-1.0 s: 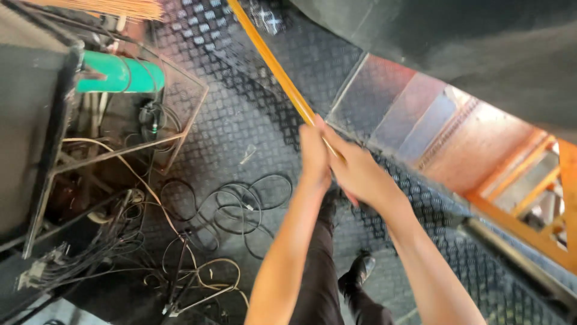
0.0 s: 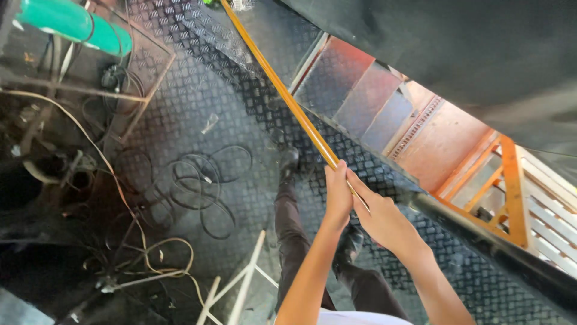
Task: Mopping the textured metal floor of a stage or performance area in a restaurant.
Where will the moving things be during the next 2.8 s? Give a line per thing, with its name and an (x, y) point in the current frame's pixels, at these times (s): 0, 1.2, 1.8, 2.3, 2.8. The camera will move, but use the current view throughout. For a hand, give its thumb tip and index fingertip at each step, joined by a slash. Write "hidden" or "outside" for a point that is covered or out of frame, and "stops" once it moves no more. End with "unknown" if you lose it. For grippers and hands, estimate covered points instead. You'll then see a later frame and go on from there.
mop with yellow handle and green head: (285, 94) (228, 34) (276, 98) (362, 207) (337, 162)
left hand: (341, 163)/(344, 168) (291, 86)/(298, 96) (336, 152)/(340, 161) (413, 265)/(413, 269) (369, 206)/(374, 216)
right hand: (354, 191)/(348, 164) (294, 103)/(284, 77) (350, 189)/(343, 160) outside/(434, 304) (393, 268)/(382, 230)

